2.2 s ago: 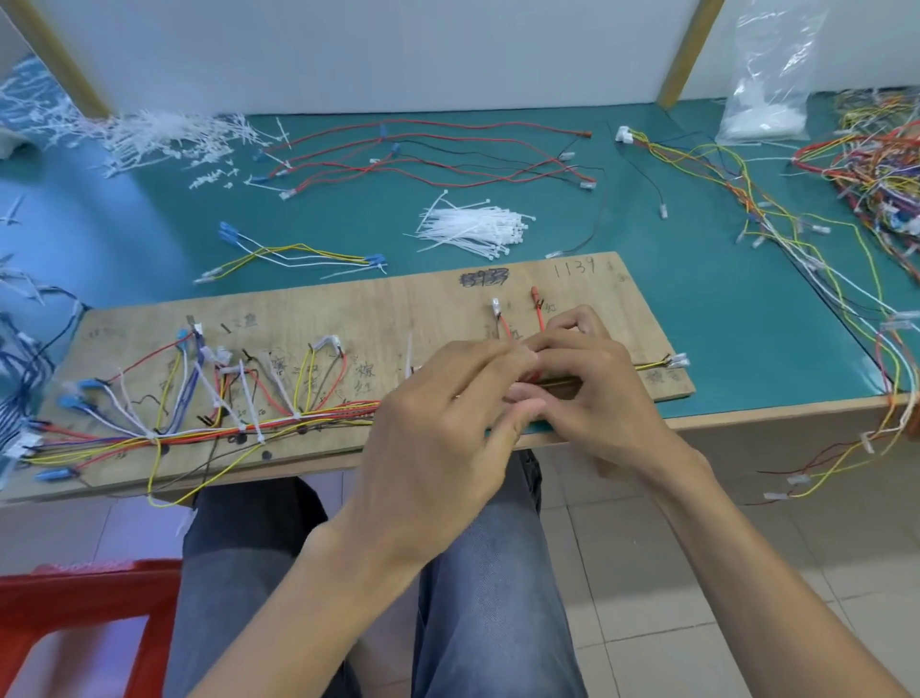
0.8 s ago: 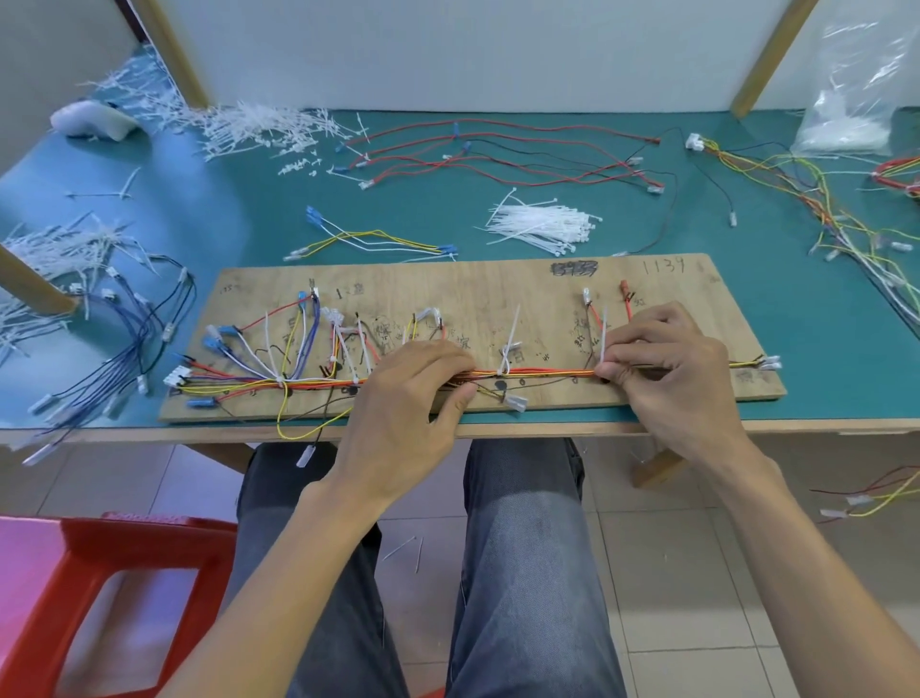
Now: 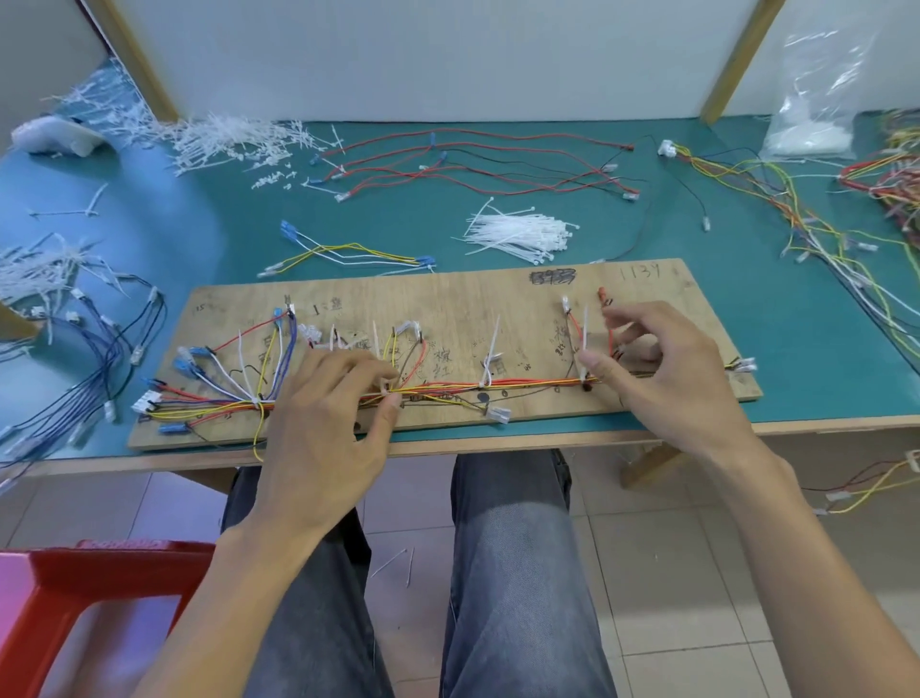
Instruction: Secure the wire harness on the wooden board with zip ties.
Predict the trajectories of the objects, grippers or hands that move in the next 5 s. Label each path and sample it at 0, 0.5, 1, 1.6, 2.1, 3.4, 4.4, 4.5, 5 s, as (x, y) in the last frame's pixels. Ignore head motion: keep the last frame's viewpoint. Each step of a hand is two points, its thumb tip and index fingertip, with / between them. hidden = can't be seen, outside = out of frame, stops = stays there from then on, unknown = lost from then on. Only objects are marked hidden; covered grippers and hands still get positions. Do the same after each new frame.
multicolored wire harness: (417, 390) (403, 395) (412, 393) (424, 392) (424, 395) (428, 389) (430, 386) (423, 386) (445, 367)
left hand: (392, 394)/(389, 374) (580, 377)/(560, 359) (531, 389)/(559, 365) (531, 408)/(551, 370) (548, 396)/(552, 354) (590, 360)/(557, 359) (581, 321)/(556, 331) (577, 317)/(548, 329) (429, 356)/(426, 310)
right hand: (582, 355)/(595, 319) (635, 380)/(654, 384) (666, 367)/(675, 370) (717, 366)/(706, 369) (720, 367)/(713, 372) (709, 228)/(683, 225) (657, 265)/(680, 248) (660, 282)/(699, 260) (482, 353)/(504, 378)

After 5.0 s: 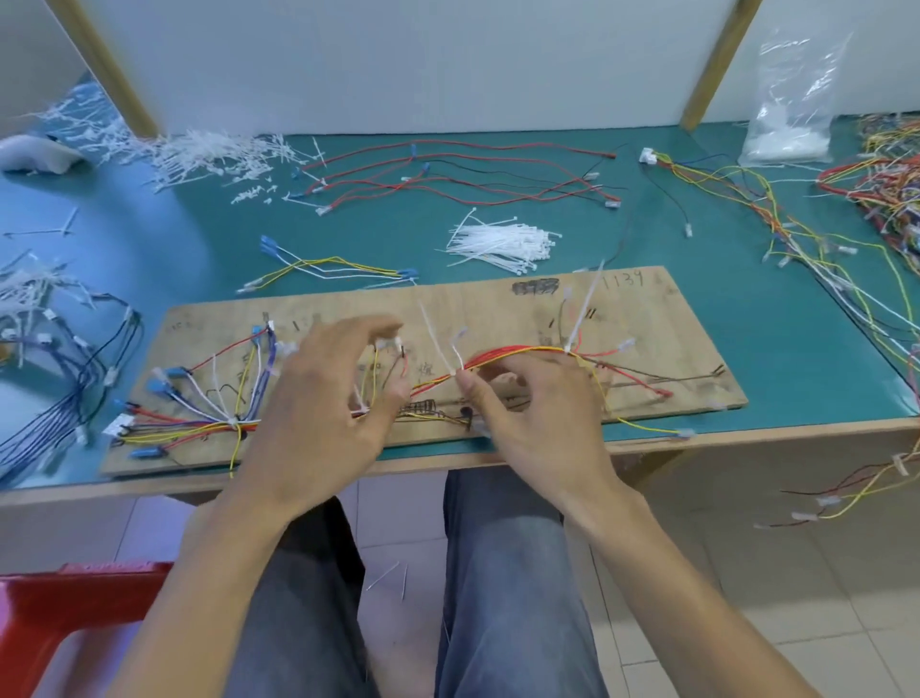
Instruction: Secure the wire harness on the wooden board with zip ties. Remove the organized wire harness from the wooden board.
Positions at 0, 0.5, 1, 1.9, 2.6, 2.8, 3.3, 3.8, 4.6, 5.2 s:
multicolored wire harness: (424, 384) (400, 387) (404, 386) (372, 378) (361, 399) (367, 396) (322, 331) (302, 277) (277, 326) (309, 307)
left hand: (406, 374)/(403, 327) (382, 406)/(377, 396) (392, 417)/(394, 398) (358, 419)/(384, 345) (296, 412)/(310, 366) (306, 423)/(314, 398) (204, 356)/(242, 339) (191, 286)/(213, 277) (166, 295)/(185, 290) (199, 281)/(219, 271)
right hand: (461, 369)/(485, 393) (459, 388)/(453, 375) (481, 410)/(455, 382) (445, 408)/(437, 391) (451, 390)/(441, 381) (445, 389)/(432, 368) (432, 392)/(440, 308) (453, 390)/(464, 295) (447, 407)/(416, 380) (457, 385)/(453, 359)

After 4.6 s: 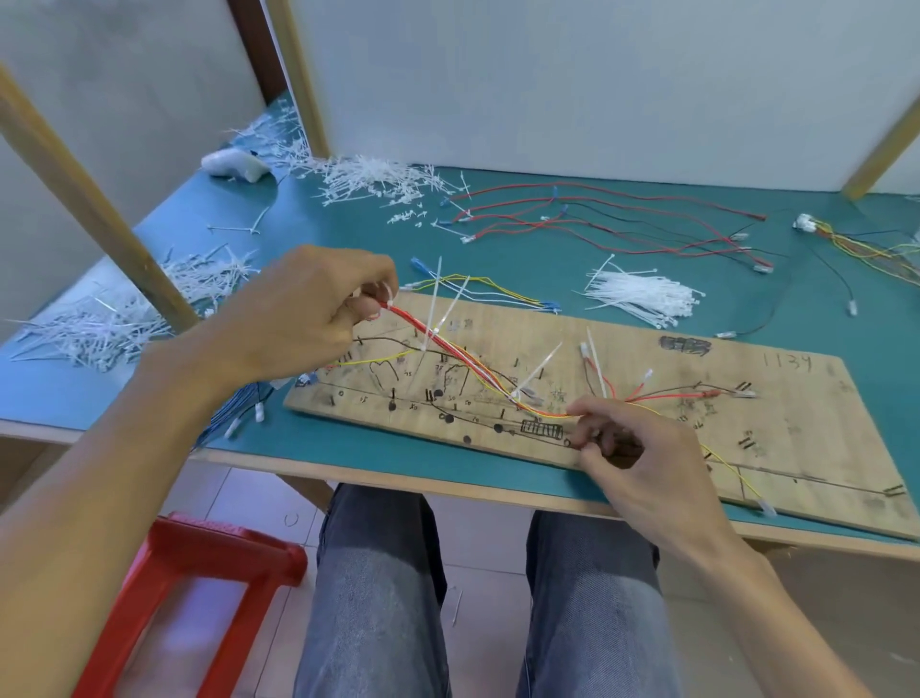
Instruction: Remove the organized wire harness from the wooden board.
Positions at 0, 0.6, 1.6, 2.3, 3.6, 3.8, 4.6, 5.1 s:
multicolored wire harness: (448, 347) (485, 336) (502, 411) (486, 230) (298, 87) (315, 148) (358, 208) (357, 212)
left hand: (363, 305)/(384, 304) (404, 300)/(421, 294) (443, 373)/(462, 371) (454, 279)/(440, 238) (297, 102)/(300, 81) (306, 159)/(316, 141) (341, 175)/(322, 166) (339, 221)/(348, 205)
right hand: (585, 451)/(565, 420) (602, 432)/(605, 407) (608, 424)/(607, 411) (667, 224)/(634, 280) (472, 322)/(462, 337) stops

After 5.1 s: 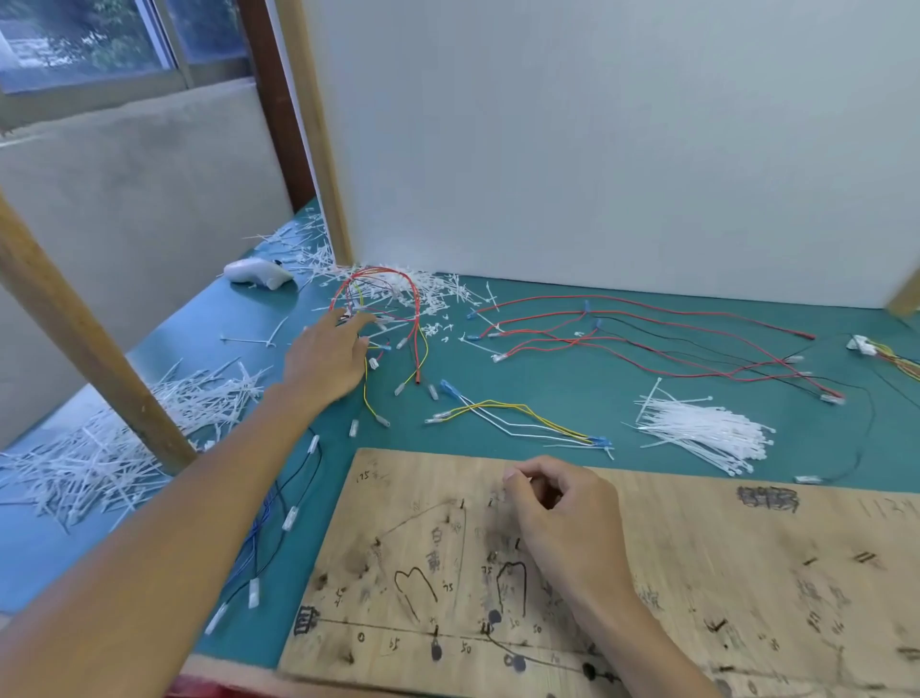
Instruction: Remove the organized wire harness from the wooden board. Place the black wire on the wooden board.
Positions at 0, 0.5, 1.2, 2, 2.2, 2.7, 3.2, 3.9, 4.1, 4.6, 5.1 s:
multicolored wire harness: (381, 328) (391, 324) (363, 309) (364, 369) stops
black wire: hidden hidden hidden hidden hidden hidden hidden (314, 531) (458, 685) outside outside
left hand: (362, 337)/(372, 319) (394, 322)/(385, 301) (406, 348)/(419, 336) (481, 561)/(492, 535) (473, 561)/(488, 536) (421, 505)/(442, 498) (260, 494)/(266, 491) (326, 433)/(311, 460) (465, 532)/(456, 557) (535, 632)/(518, 654) (508, 619)/(485, 625)
right hand: (512, 473)/(507, 488) (511, 471)/(505, 477) (513, 476)/(508, 487) (515, 482)/(507, 500) (504, 512)/(498, 525) (626, 584)/(634, 579) (624, 576)/(631, 576) (625, 574)/(632, 572) (638, 561)/(636, 567) (521, 568)/(518, 576) (475, 556)/(484, 526)

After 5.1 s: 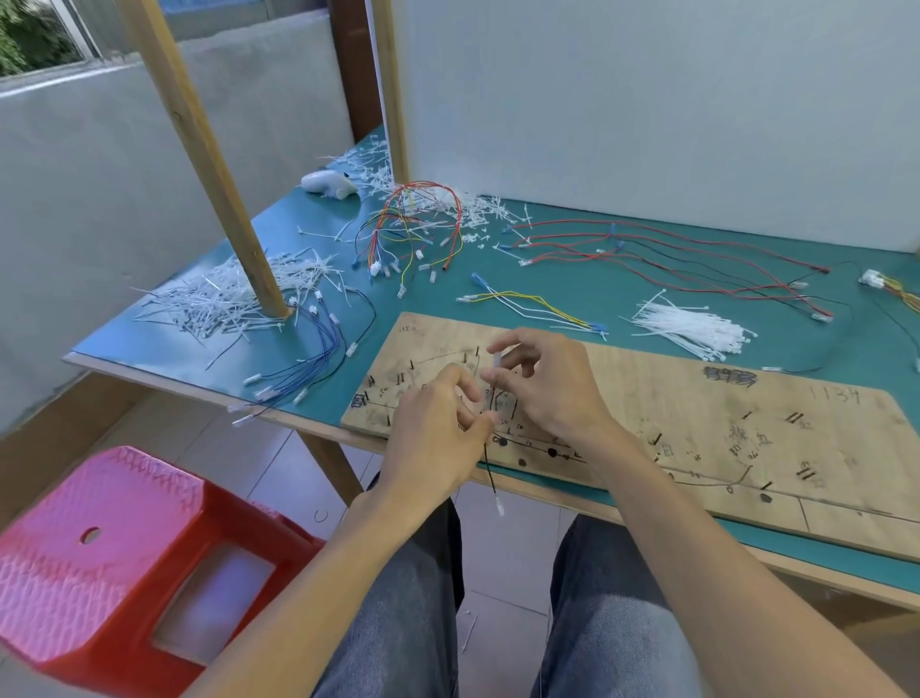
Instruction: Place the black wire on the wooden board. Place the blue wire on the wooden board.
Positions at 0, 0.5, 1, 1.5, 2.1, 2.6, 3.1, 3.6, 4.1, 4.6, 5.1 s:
black wire: (486, 443) (485, 411) (482, 440) stops
blue wire with white connectors: hidden hidden hidden hidden hidden (285, 260) (351, 190) (423, 219) (464, 306) (469, 329) (476, 346)
bunch of blue wires: (305, 370) (305, 370) (305, 370) (305, 370) (309, 349) (305, 319) (294, 364) (313, 429) (313, 429) (310, 445) (294, 381)
left hand: (499, 409)/(481, 405) (490, 413)/(478, 399) (438, 370)/(423, 384) (319, 319)/(296, 327) (306, 311)/(299, 339) (290, 271)/(289, 279) (346, 196)/(343, 213) (413, 213)/(406, 227) (360, 354)/(331, 357) (323, 378)/(315, 375) (305, 307)/(317, 303)
right hand: (481, 372)/(489, 353) (487, 361)/(489, 360) (484, 386)/(491, 363) (493, 371)/(499, 355) (494, 367)/(497, 364) (495, 365)/(498, 363) (496, 364)/(499, 361) (479, 327)/(483, 315) (519, 270)/(501, 285) (527, 306)/(507, 320) (545, 330)/(523, 341)

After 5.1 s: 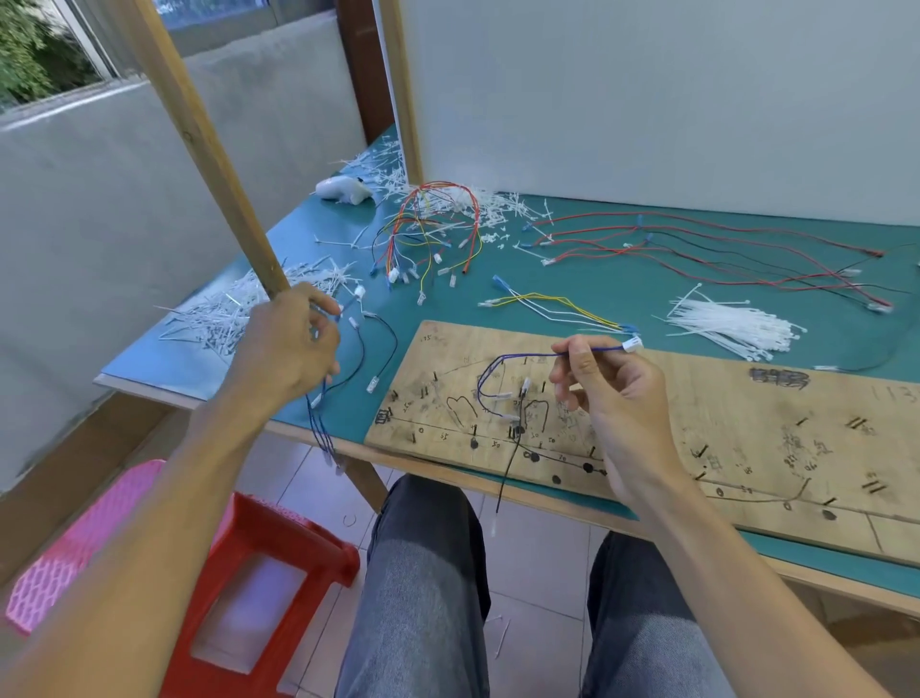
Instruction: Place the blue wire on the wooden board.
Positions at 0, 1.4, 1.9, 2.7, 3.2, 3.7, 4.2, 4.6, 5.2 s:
blue wire with white connectors: (503, 358) (498, 379) (495, 392) (469, 414) (482, 407) (473, 421) (478, 420) (481, 428) (476, 438)
bunch of blue wires: (316, 403) (290, 325) stops
left hand: (324, 323)/(336, 318) (489, 385)/(495, 414) (500, 403)/(500, 422) (473, 393)/(476, 406) (483, 414)/(469, 407) (474, 430)/(468, 427) (480, 429)/(477, 430) (482, 453)/(467, 461) (441, 468)/(422, 497)
right hand: (577, 340)/(553, 351) (531, 292)/(518, 309) (490, 347)/(501, 360) (502, 329)/(526, 340) (508, 336)/(512, 353) (499, 334)/(516, 346) (480, 349)/(509, 353) (475, 355)/(508, 356) (483, 370)/(485, 350)

